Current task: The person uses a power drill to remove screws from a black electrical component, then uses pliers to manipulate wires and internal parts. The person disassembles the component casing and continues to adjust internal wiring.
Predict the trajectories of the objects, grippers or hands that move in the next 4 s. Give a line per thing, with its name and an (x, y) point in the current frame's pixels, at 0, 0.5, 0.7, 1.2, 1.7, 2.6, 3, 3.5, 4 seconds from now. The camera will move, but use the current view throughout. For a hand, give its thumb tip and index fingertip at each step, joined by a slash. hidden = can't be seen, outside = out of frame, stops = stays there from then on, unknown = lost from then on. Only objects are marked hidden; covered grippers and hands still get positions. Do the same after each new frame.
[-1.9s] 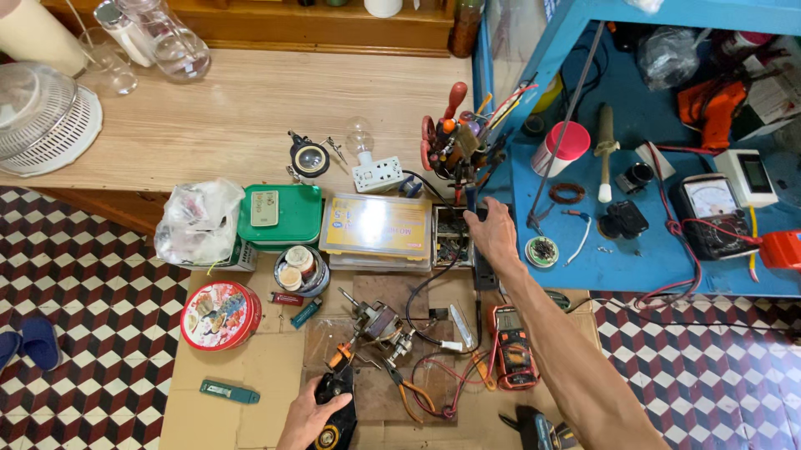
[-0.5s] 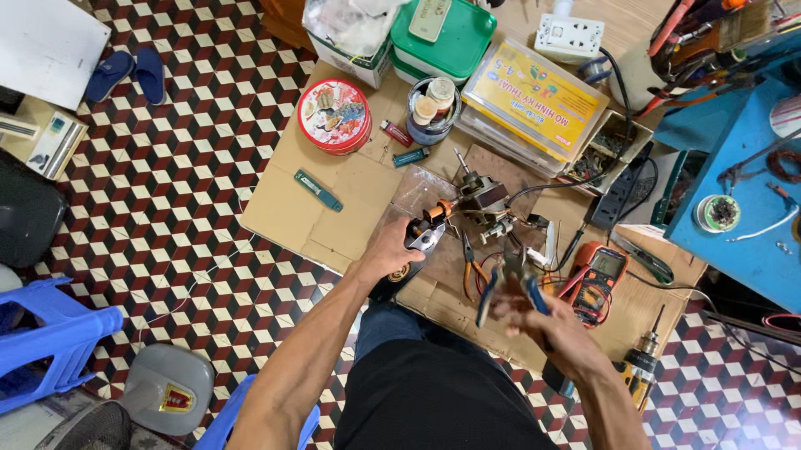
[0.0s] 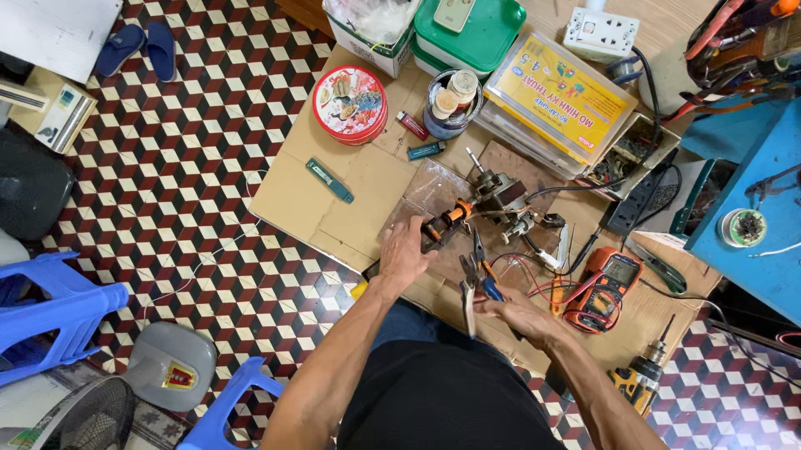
blue-handled pliers: (477, 283) (460, 270) (462, 270) (459, 266) (466, 269) (471, 280) (462, 276) stops
right hand: (479, 310)/(476, 306) (465, 290)/(460, 283) (465, 286)/(460, 281) (456, 287)/(467, 268) (463, 279)/(461, 277) (460, 291)/(470, 303) (461, 284)/(460, 294) (465, 283)/(458, 294) (464, 276)/(458, 286)

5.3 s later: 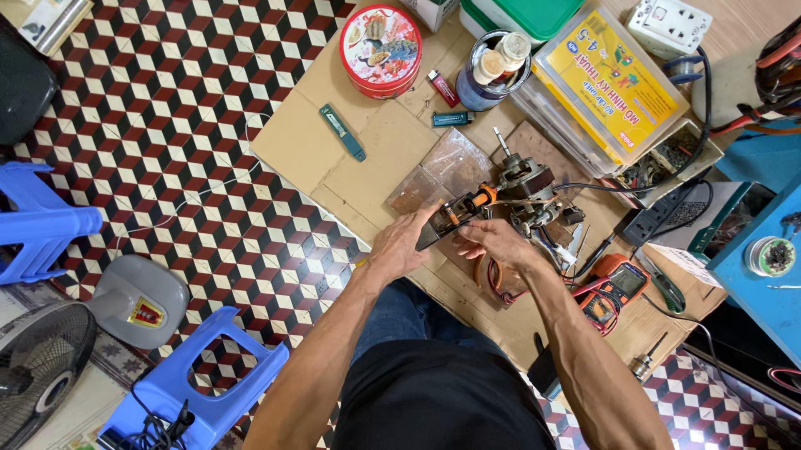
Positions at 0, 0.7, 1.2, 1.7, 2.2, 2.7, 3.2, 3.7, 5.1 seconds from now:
black fan housing with yellow knob: (428, 233) (427, 226) (417, 227) (413, 230) (411, 236) stops
right hand: (462, 228)/(456, 234) (451, 233)/(462, 233) (449, 230)/(446, 231) (445, 234)/(446, 233) (453, 235)/(444, 241) (446, 237)/(452, 231) (446, 234)/(449, 230) (452, 237)/(455, 229) (452, 230)/(446, 230)

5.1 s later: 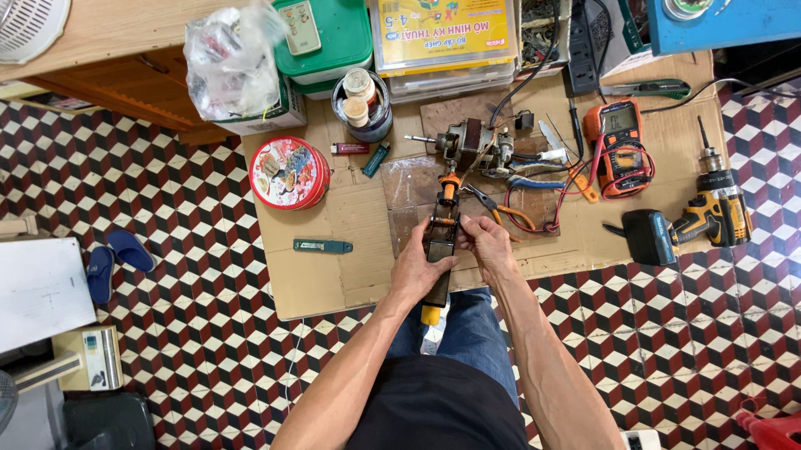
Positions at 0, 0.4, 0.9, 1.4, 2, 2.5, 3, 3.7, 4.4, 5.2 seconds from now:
left hand: (458, 262)/(427, 217) (457, 262)/(426, 216) (458, 262)/(426, 215) (456, 262)/(425, 213) (456, 261)/(425, 214) (456, 260)/(425, 214) (435, 220)/(425, 206) (411, 223)/(410, 219) (446, 232)/(419, 232) (444, 236)/(410, 227)
right hand: (466, 218)/(462, 221) (467, 222)/(464, 218) (466, 223)/(464, 217) (467, 217)/(464, 222) (465, 220)/(463, 215) (478, 224)/(477, 218) (455, 239)/(452, 234) (430, 256)/(466, 247) (431, 221)/(445, 234) (427, 216)/(440, 234)

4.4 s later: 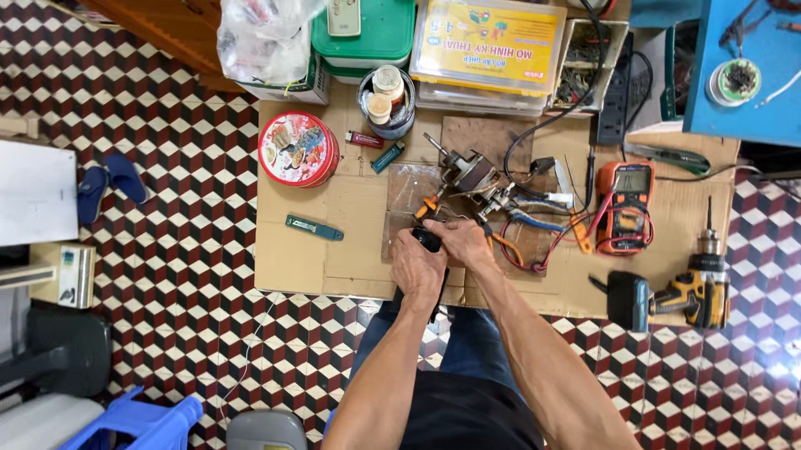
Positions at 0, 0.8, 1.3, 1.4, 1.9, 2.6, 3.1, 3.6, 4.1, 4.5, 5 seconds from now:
black fan housing with yellow knob: (423, 260) (425, 262) (419, 273) (421, 274) (424, 276) (422, 276) (430, 278) (423, 281) (429, 279) (435, 274) (431, 268)
left hand: (440, 240)/(413, 234) (436, 244)/(405, 227) (439, 243)/(409, 228) (439, 244)/(409, 228) (442, 239)/(415, 223) (429, 238)/(415, 224) (432, 284)/(407, 254) (398, 258)/(428, 279) (407, 254)/(431, 275) (424, 261)/(425, 259) (433, 263)/(413, 259)
right hand: (428, 225)/(440, 239) (426, 218)/(436, 238) (440, 285)/(449, 262) (438, 295)/(449, 267) (435, 302)/(463, 277) (425, 307)/(451, 288) (424, 313)/(450, 296) (402, 348)/(405, 325) (441, 334)/(435, 323) (432, 323)/(460, 312) (451, 300)/(456, 294)

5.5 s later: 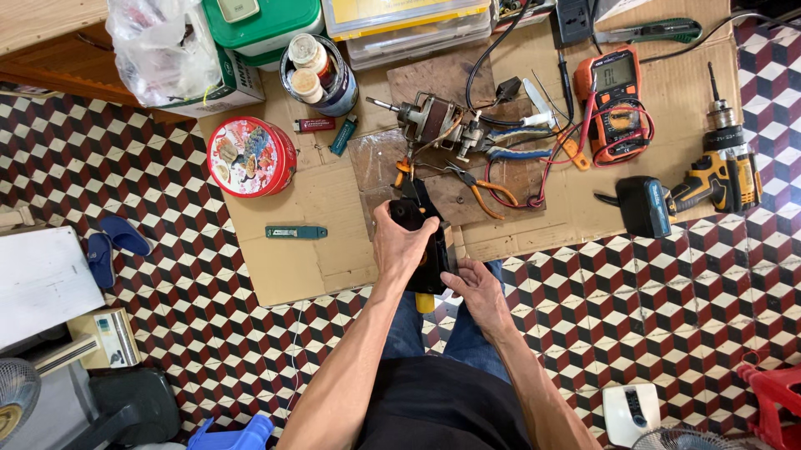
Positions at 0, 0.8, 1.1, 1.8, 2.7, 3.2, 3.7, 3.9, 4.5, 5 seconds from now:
black fan housing with yellow knob: (423, 250) (421, 252) (417, 253) (419, 249) (420, 250) (420, 251) (418, 257) (415, 258) (407, 260) (388, 254)
left hand: (435, 221)/(391, 204) (426, 221)/(393, 205) (418, 222)/(393, 204) (399, 224)/(405, 207) (418, 227)/(407, 205) (420, 223)/(403, 201) (413, 231)/(393, 202) (414, 230)/(394, 201) (405, 232)/(385, 195) (403, 242)/(385, 198)
right hand: (444, 276)/(448, 264) (444, 279)/(458, 247) (436, 290)/(443, 256) (423, 266)/(418, 247) (418, 277)/(442, 221) (432, 273)/(448, 218) (436, 271)/(440, 216) (439, 268)/(445, 216) (446, 261)/(443, 218) (458, 254)/(446, 230)

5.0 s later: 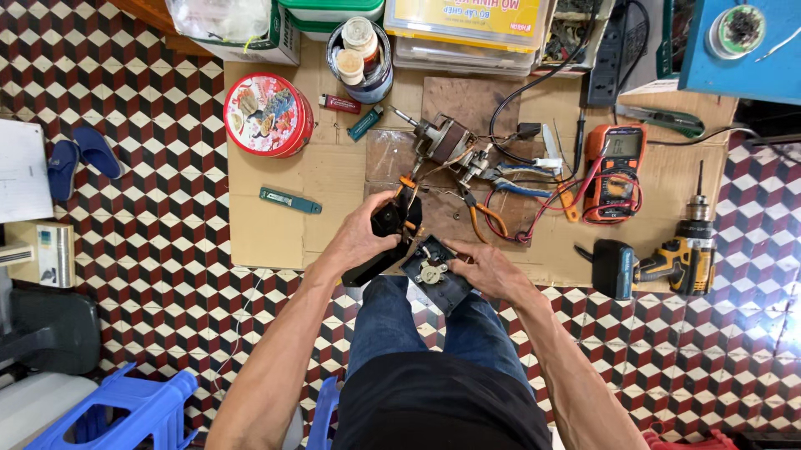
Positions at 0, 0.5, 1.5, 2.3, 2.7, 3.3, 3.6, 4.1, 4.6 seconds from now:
small white wired switch: (431, 271) (444, 269) (437, 270) (467, 251) (467, 248) (468, 245) stops
left hand: (400, 238)/(394, 190) (410, 248)/(397, 201) (439, 291)/(426, 266) (439, 291)/(424, 265) (437, 291)/(421, 264) (432, 294)/(426, 266) (433, 294)/(425, 268) (442, 297)/(422, 266) (441, 294)/(419, 264)
right hand: (449, 264)/(441, 238) (461, 268)/(451, 248) (442, 285)/(434, 255) (471, 262)/(473, 242) (474, 259)/(473, 241) (475, 255)/(470, 241) (477, 252)/(470, 240) stops

